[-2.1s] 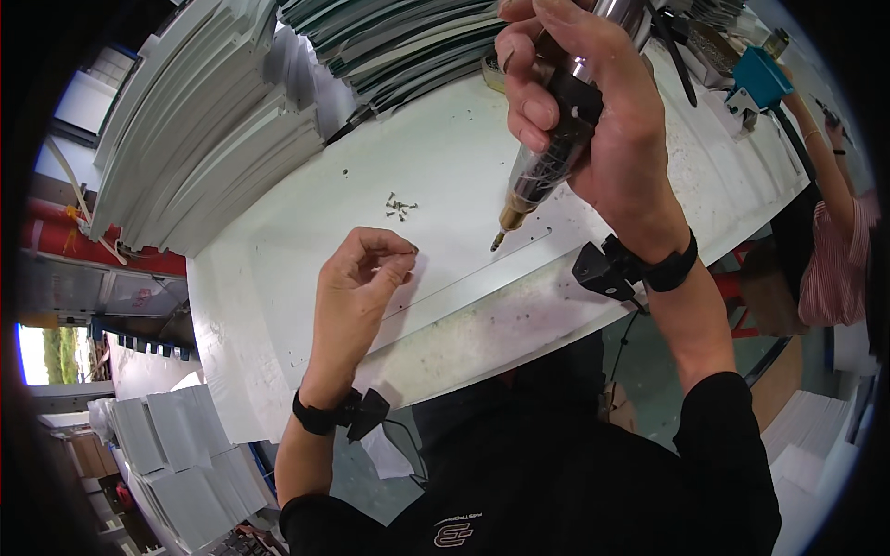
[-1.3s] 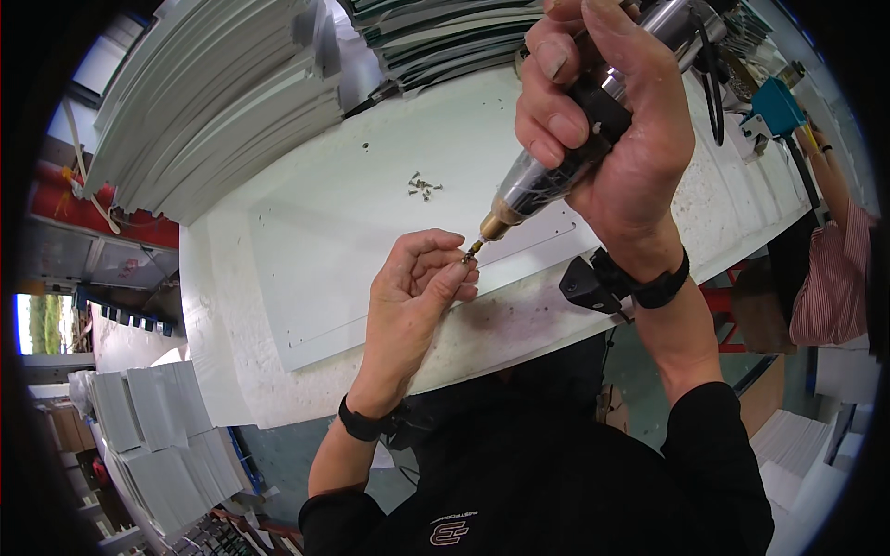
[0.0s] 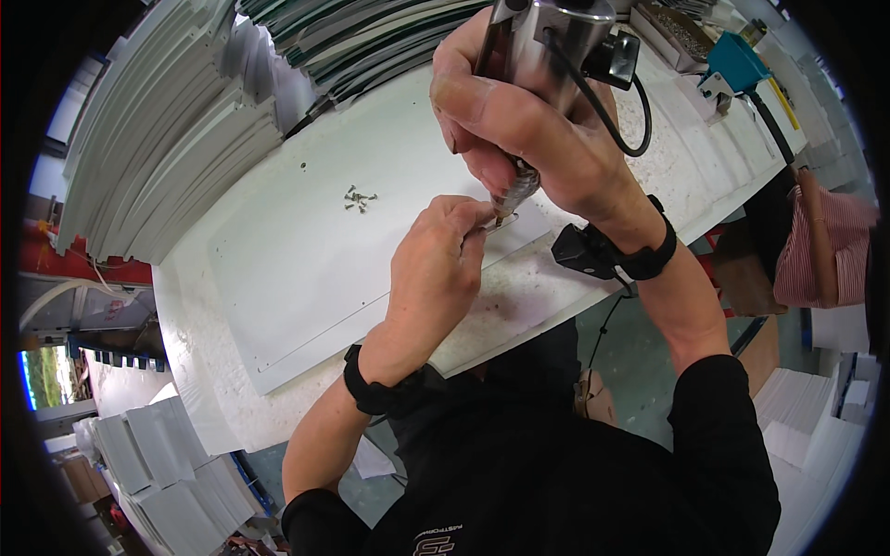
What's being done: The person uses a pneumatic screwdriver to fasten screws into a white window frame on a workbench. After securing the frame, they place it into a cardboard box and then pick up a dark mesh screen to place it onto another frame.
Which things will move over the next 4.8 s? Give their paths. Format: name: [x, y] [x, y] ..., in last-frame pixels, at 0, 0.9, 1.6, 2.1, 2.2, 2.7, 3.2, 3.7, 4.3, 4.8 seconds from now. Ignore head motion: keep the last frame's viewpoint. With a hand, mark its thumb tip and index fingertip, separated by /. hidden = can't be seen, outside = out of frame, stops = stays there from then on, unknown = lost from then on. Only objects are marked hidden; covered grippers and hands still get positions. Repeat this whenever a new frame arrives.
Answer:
pneumatic screwdriver: [535, 90] [579, 84] [563, 72] [519, 72] [512, 74] [410, 4] [410, 2] [410, 0] [396, 8] [393, 17]
small metal screw: hidden [355, 199] [415, 210] [426, 215] [426, 217] [408, 118] [421, 107] [412, 94] [412, 96] [416, 101]
left hand: [477, 232]/[484, 216] [352, 214]/[346, 202] [406, 214]/[402, 205] [410, 222]/[405, 205] [410, 222]/[403, 205] [399, 130]/[398, 112] [399, 115]/[407, 99] [406, 139]/[407, 109] [401, 148]/[407, 121] [393, 155]/[412, 124]
right hand: [433, 122]/[424, 104] [514, 58]/[450, 14] outside outside outside outside unknown

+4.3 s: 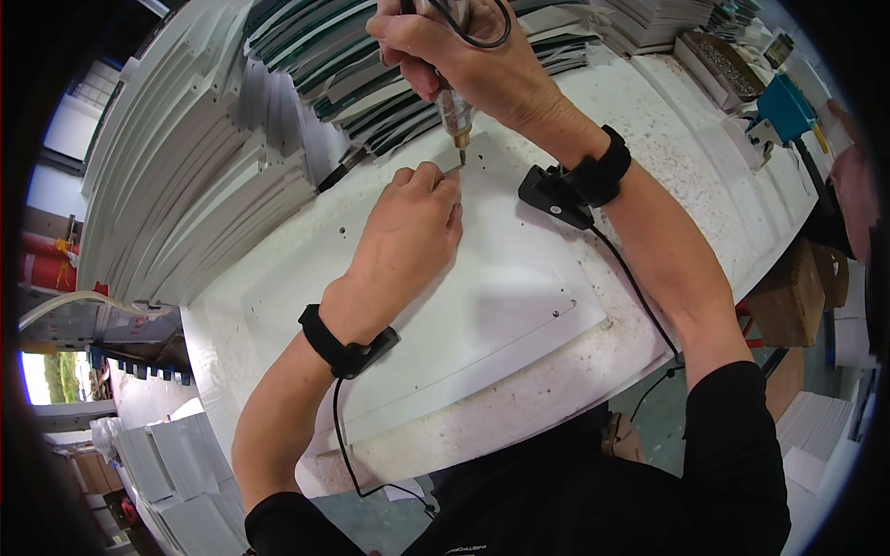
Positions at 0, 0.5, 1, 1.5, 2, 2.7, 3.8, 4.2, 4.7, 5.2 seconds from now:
pneumatic screwdriver: [448, 67] [443, 77] [536, 101] [635, 136] [639, 148] [675, 237] [620, 293] [708, 232] [687, 227] [506, 433]
small metal screw: hidden hidden hidden hidden [435, 222] [435, 222] [435, 222] [435, 222] [382, 334] [340, 434]
left hand: [449, 214]/[453, 181] [441, 222]/[459, 185] [382, 274]/[383, 253] [386, 252]/[381, 249] [361, 268]/[352, 264] [522, 358]/[539, 319] [521, 359]/[540, 319] [411, 220]/[409, 203] [410, 200]/[406, 195] [342, 412]/[333, 408]
right hand: [374, 22]/[387, 34] [367, 48]/[395, 69] outside [614, 46]/[560, 32] [649, 36]/[613, 31] [668, 158]/[618, 147] [533, 325]/[517, 295] [702, 174]/[598, 77] [687, 161]/[613, 100] [635, 360]/[415, 322]

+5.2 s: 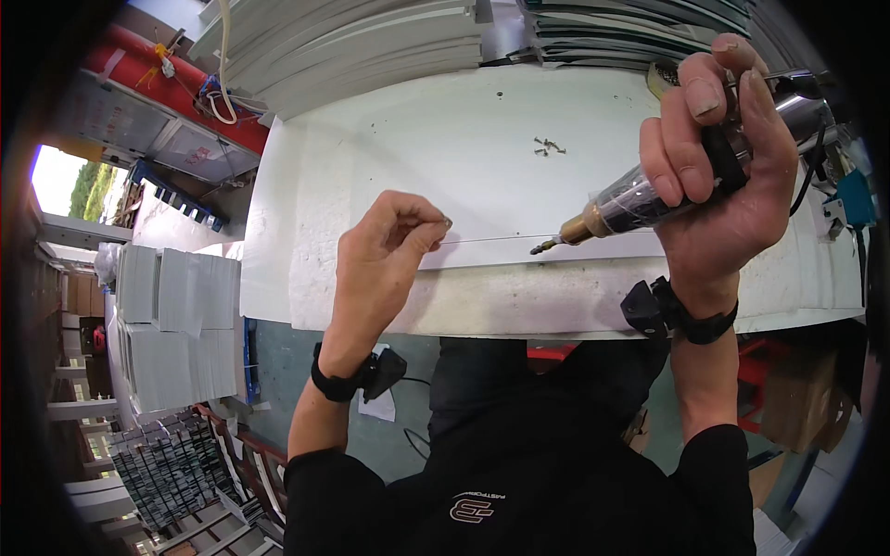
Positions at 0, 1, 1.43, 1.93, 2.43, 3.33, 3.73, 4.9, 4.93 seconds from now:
pneumatic screwdriver: [688, 174] [391, 194] [376, 173] [297, 191] [303, 179] [519, 43] [639, 30] [428, 13] [427, 14]
small metal screw: [448, 222] [415, 273] [410, 259] [375, 246] [348, 258] hidden hidden [386, 251] [386, 251]
small metal screw: hidden hidden hidden hidden hidden hidden [542, 154] [435, 170] [435, 170]
left hand: [441, 223]/[434, 215] [397, 278]/[388, 264] [386, 269]/[376, 256] [380, 255]/[381, 231] [382, 266]/[380, 246] [446, 194]/[447, 181] [529, 148]/[536, 139] [393, 156]/[398, 153] [391, 156]/[396, 152]
right hand: [769, 103]/[707, 30] [409, 44]/[295, 51] [326, 32]/[304, 36] [224, 159]/[244, 153] [246, 172]/[269, 181] outside outside outside outside

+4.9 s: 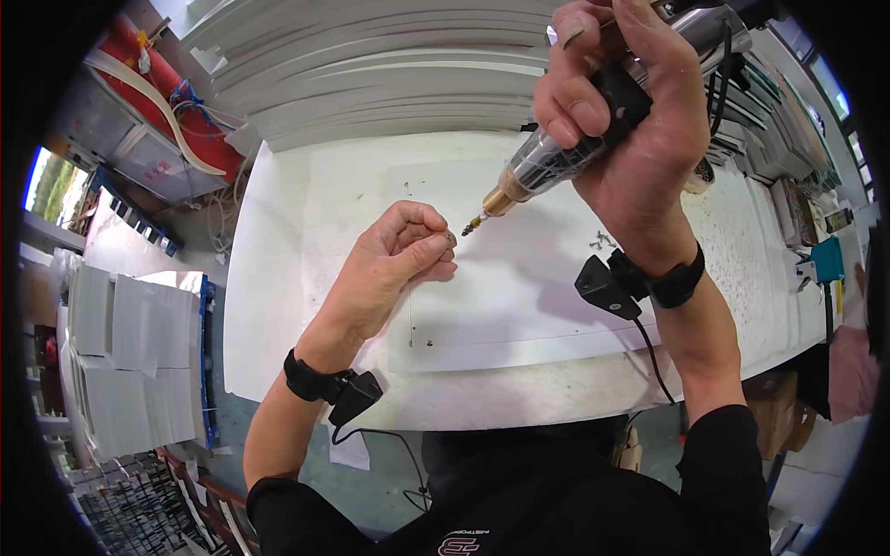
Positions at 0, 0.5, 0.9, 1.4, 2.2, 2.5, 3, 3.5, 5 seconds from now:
pneumatic screwdriver: [605, 117] [549, 115] [511, 101] [426, 89] [426, 93] [414, 98] [414, 100] [552, 84] [700, 213]
small metal screw: [452, 235] [450, 235] [438, 219] [429, 178] [425, 179] [419, 180] [423, 182] stops
left hand: [440, 234]/[441, 227] [431, 234]/[431, 224] [420, 223]/[417, 212] [411, 186]/[417, 172] [405, 194]/[412, 169] [410, 230]/[420, 202] [405, 235]/[416, 209] [412, 230]/[422, 210] [460, 290]/[455, 286]
right hand: outside outside/[530, 1] outside [379, 26]/[382, 38] [372, 32]/[377, 48] [356, 43]/[369, 62] [354, 54]/[375, 85] outside [762, 105]/[719, 105]

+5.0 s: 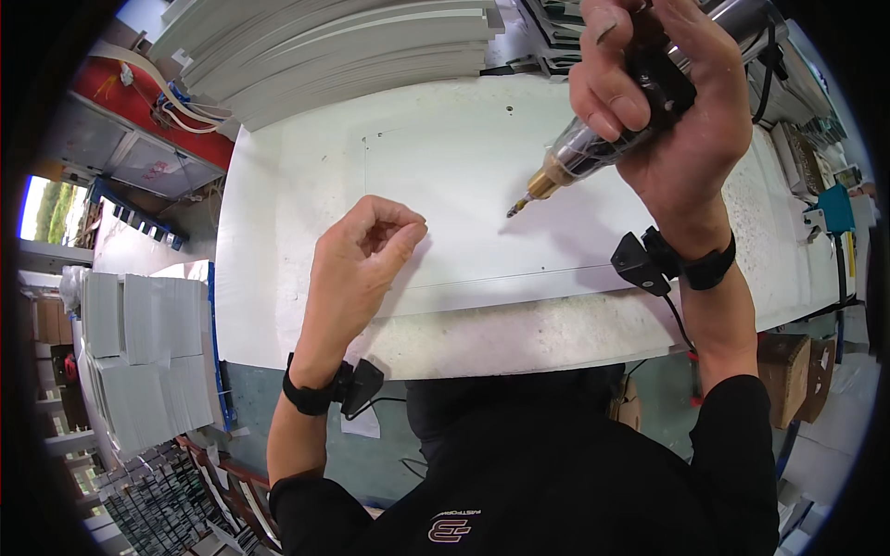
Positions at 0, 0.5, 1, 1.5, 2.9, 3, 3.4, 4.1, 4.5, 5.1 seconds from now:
pneumatic screwdriver: [642, 104] [610, 152] [606, 156] [658, 188] [720, 166] [717, 160] [718, 160] [733, 169] [613, 166] [485, 214]
small metal screw: [424, 222] [451, 267] [465, 264] [546, 269] stops
small metal screw: hidden hidden hidden hidden hidden hidden [558, 178] [485, 253] [436, 304] [425, 309]
left hand: [416, 232]/[412, 229] [438, 275]/[427, 261] [450, 274]/[440, 257] [528, 279]/[536, 253] [526, 279]/[536, 249] [527, 259]/[533, 233] [546, 184]/[555, 176] [518, 257]/[509, 246] [429, 309]/[416, 293] [418, 315]/[408, 297]
right hand: outside outside outside [615, 89]/[595, 125] [661, 108]/[626, 103] [669, 93]/[642, 92] [700, 100]/[669, 100] [747, 110]/[719, 93] [705, 20]/[640, 24] [559, 26]/[450, 67]

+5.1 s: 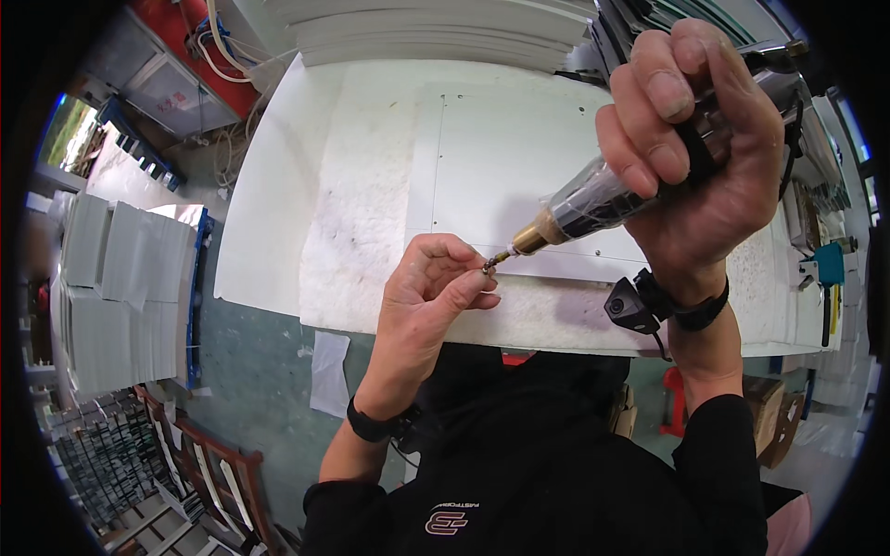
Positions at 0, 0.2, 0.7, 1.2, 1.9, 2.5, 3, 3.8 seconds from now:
pneumatic screwdriver: [665, 160] [659, 161] [638, 163] [464, 118] [446, 119] [418, 118] [380, 62] [776, 161]
small metal screw: [487, 268] [484, 269] [471, 271] [430, 225] [428, 222] [411, 231] [469, 229] hidden
left hand: [480, 272]/[468, 253] [478, 273]/[469, 256] [461, 274]/[451, 254] [421, 232]/[418, 207] [423, 241]/[418, 209] [428, 263]/[433, 240] [423, 261]/[428, 242] [605, 170]/[615, 168]
right hand: [745, 73]/[689, 59] [742, 71]/[686, 57] [717, 45]/[652, 41] [372, 5]/[395, 51] [357, 40]/[377, 71] [314, 84]/[342, 111] [297, 131]/[320, 124] [798, 111]/[772, 97]

